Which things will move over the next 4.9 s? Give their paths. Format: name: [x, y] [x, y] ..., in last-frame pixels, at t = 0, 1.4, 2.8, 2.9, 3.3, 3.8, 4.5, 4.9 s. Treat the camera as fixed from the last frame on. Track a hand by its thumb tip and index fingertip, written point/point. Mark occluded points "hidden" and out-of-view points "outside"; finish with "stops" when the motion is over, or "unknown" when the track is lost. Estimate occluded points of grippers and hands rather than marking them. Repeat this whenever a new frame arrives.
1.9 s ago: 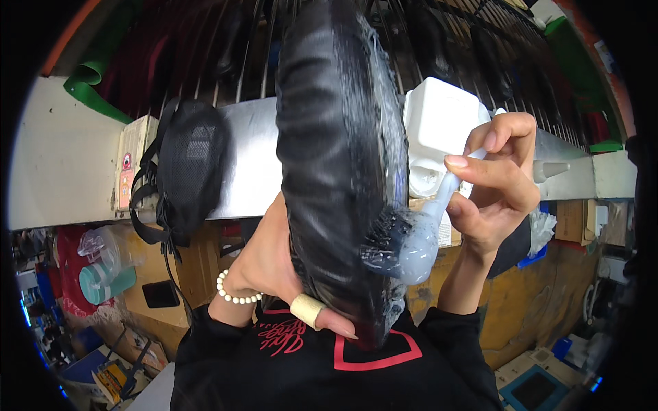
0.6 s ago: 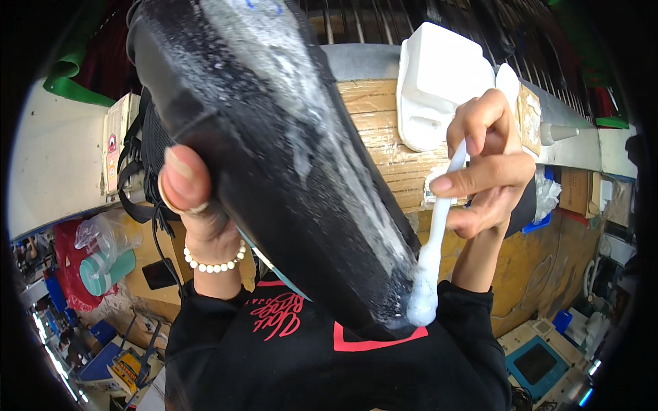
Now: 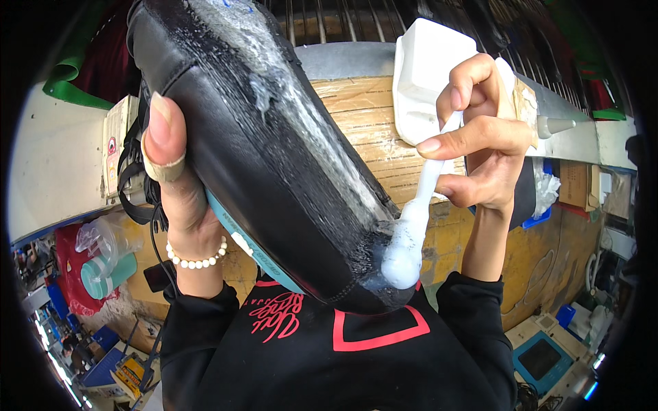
black leather shoe on a teal last: [272, 154] [292, 231] [321, 237] [295, 239] [130, 52] [184, 127] [226, 51] [300, 81]
white glue brush: [419, 206] [326, 193] [371, 178] [435, 103] [446, 134] [460, 140] [426, 45] outside
left hand: [115, 127]/[210, 68] [310, 153]/[377, 194] [391, 220]/[412, 302] [365, 187]/[406, 271] [55, 159]/[117, 15] [179, 75]/[112, 49] [304, 130]/[196, 186] [340, 148]/[348, 294]
right hand: [422, 197]/[424, 147] [336, 162]/[319, 121] [386, 153]/[374, 123] [432, 124]/[431, 99] [453, 146]/[463, 140] [472, 149]/[469, 149] [435, 82]/[489, 23] [516, 14]/outside

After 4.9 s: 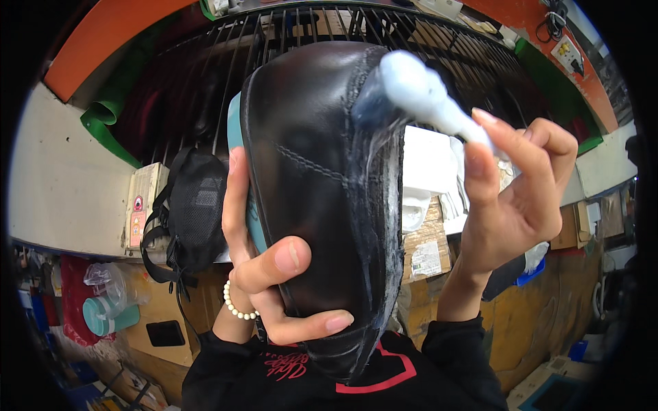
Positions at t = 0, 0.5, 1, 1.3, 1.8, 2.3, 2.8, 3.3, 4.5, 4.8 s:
black leather shoe on a teal last: [324, 200] [323, 209] [311, 221] [318, 232] [290, 210] [294, 217] [315, 231] [323, 232] [318, 231] [329, 239]
white glue brush: [442, 108] [419, 227] [415, 255] [416, 284] [403, 254] [413, 210] [417, 265] [420, 279] [415, 264] [407, 262]
left hand: [346, 242]/[355, 326] [326, 239]/[308, 232] [264, 188]/[211, 121] [301, 217]/[273, 185] [289, 188]/[229, 177] [291, 203]/[237, 193] [310, 202]/[251, 164] [336, 191]/[277, 148] [316, 197]/[269, 130] [322, 216]/[291, 152]
right hand: [450, 150]/[482, 117] [421, 225]/[438, 166] [409, 256]/[424, 203] [417, 255]/[426, 212] [399, 268]/[419, 226] [411, 230]/[432, 189] [413, 262]/[424, 216] [417, 279]/[427, 231] [410, 262]/[414, 215] [398, 264]/[402, 214]

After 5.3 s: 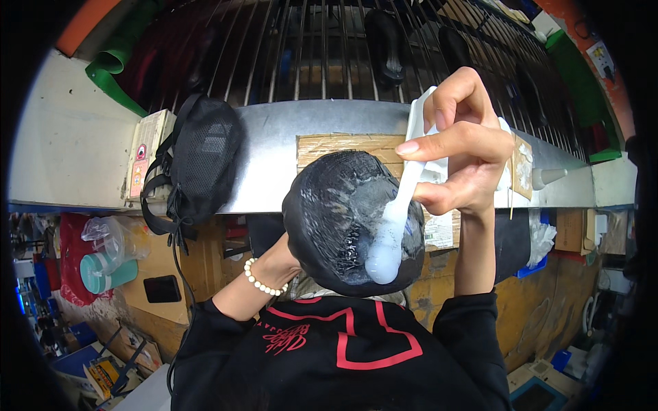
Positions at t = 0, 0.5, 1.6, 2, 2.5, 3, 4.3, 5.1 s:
black leather shoe on a teal last: [352, 221] [326, 230] [251, 132] [275, 97] [293, 99] [331, 147] [308, 169] [329, 152]
white glue brush: [399, 206] [403, 214] [494, 136] [460, 252] [420, 34] [491, 11] [465, 189] [429, 154]
white felt sole pad: hidden hidden [506, 135] [461, 258] [330, 145] [343, 136] [310, 142] [341, 167]
left hand: [355, 208]/[381, 184] [315, 227]/[354, 203] [216, 123]/[281, 98] [186, 98]/[278, 53] [223, 111]/[286, 79] [250, 151]/[314, 112] [224, 150]/[307, 120] [232, 160]/[294, 127]
right hand: [398, 200]/[404, 152] [416, 215]/[409, 181] [486, 143]/[488, 135] [446, 267]/[447, 256] [334, 110]/[345, 78] [343, 54]/outside [470, 198]/[465, 196] [455, 138]/[459, 106]

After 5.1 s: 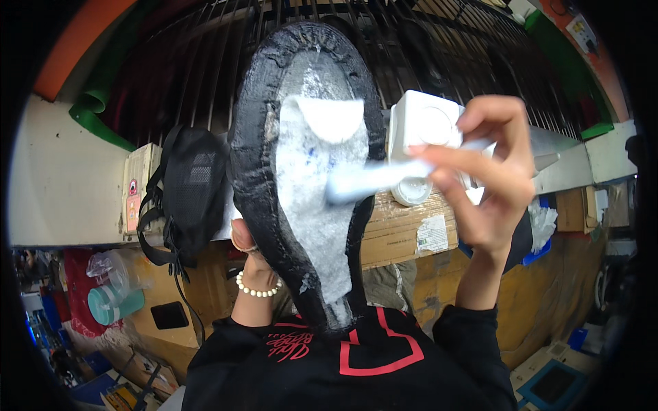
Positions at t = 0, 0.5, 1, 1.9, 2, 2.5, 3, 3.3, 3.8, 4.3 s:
black leather shoe on a teal last: [306, 175] [296, 184] [315, 179] [224, 63] stops
white glue brush: [399, 173] [358, 209] [425, 42] [517, 146] [511, 148] [504, 170] [435, 196] [436, 191] [436, 202] [382, 209]
white felt sole pad: [319, 190] [295, 150] [320, 167] [223, 52] stops
black leather shoe on a teal last: [341, 49] [341, 49] [341, 49] [341, 49] [341, 49] [296, 63] [229, 164] [198, 200] [186, 219] [283, 174]
left hand: [214, 194]/[273, 151] [206, 175]/[276, 127] [224, 171]/[298, 140] [266, 41]/[259, 34] [339, 49]/[299, 25] [266, 56]/[286, 48] [171, 139]/[245, 93] [132, 224]/[183, 126] [132, 225]/[196, 140] [305, 292]/[309, 188]
right hand: [427, 150]/[426, 118] [384, 208]/[370, 187] [444, 77]/[445, 58] [514, 164]/[508, 159] [508, 167]/[503, 161] [504, 187]/[502, 180] [438, 202]/[444, 194] [438, 201]/[446, 193] [449, 208]/[454, 206] [384, 226]/[407, 182]

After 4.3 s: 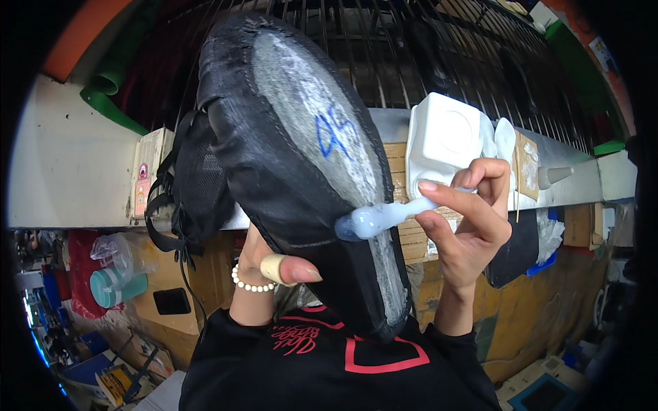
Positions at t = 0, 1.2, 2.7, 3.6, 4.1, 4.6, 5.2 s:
white glue brush: [401, 212] [458, 73] [434, 258] [434, 268] [408, 260] [339, 260] [349, 246]
black leather shoe on a teal last: [303, 170] [349, 189] [304, 193] [308, 200] [325, 232] [312, 283] [343, 284]
left hand: [317, 291]/[327, 185] [348, 325]/[364, 216] [283, 293]/[301, 228] [175, 182]/[215, 125] [270, 143]/[320, 140] [335, 288]/[383, 242] [384, 333]/[426, 249]
right hand: [401, 229]/[428, 187] [470, 124]/[491, 94] [443, 246]/[448, 197] [443, 261]/[441, 215] [410, 264]/[399, 208] [345, 237]/[327, 209] [357, 227]/[343, 201]

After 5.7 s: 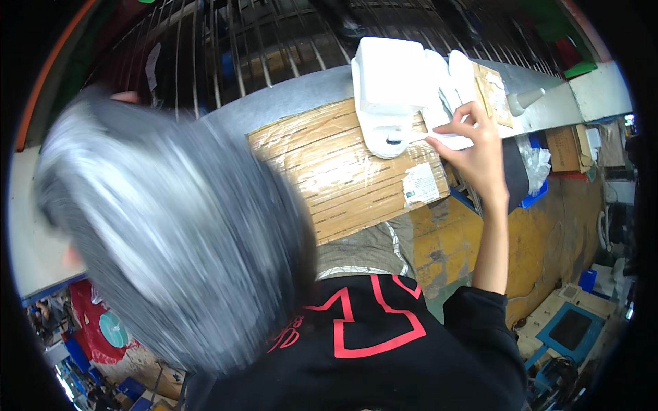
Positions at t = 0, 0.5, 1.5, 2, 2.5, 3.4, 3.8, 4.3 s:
white glue brush: [419, 138] [417, 152] [286, 59] [343, 38] [375, 171] [386, 199] [319, 97] [384, 187]
black leather shoe on a teal last: [175, 231] [79, 192] [209, 134] [235, 137] [212, 148] [214, 164] [219, 170] [245, 177]
left hand: [159, 274]/[161, 113] [72, 204]/[63, 113] [192, 248]/[104, 146] [263, 303]/[197, 124] [183, 270]/[88, 149] [167, 191]/[88, 135] [195, 153]/[110, 151] [225, 173]/[142, 148]
right hand: [434, 138]/[442, 126] [428, 158]/[434, 159] [306, 84]/[327, 27] [347, 49]/outside [369, 181]/[363, 99] [370, 198]/[372, 146] [349, 118]/[359, 70] [373, 190]/[371, 128]

